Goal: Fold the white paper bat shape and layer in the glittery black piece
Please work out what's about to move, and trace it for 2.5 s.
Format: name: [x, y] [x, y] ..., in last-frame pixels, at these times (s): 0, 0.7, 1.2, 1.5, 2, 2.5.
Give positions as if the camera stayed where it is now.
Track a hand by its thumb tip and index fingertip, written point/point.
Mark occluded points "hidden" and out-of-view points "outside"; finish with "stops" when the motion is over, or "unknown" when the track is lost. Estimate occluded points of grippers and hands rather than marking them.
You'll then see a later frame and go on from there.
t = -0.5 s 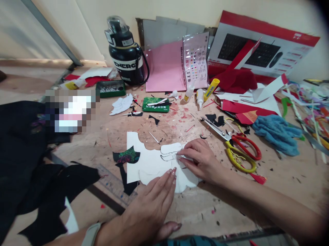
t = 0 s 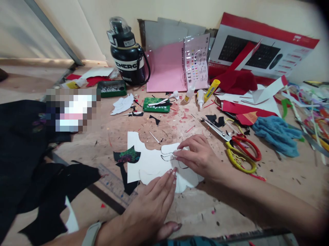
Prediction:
left hand: [179, 224]/[176, 184] [176, 184]/[181, 173] [175, 190]/[180, 174] [175, 190]/[180, 175] [176, 190]/[180, 175] [179, 190]/[181, 175]
right hand: [179, 156]/[176, 156] [178, 151]/[174, 146] [176, 153]/[171, 148] [176, 154]/[171, 148] [183, 159]/[179, 152] [184, 158]/[181, 156]

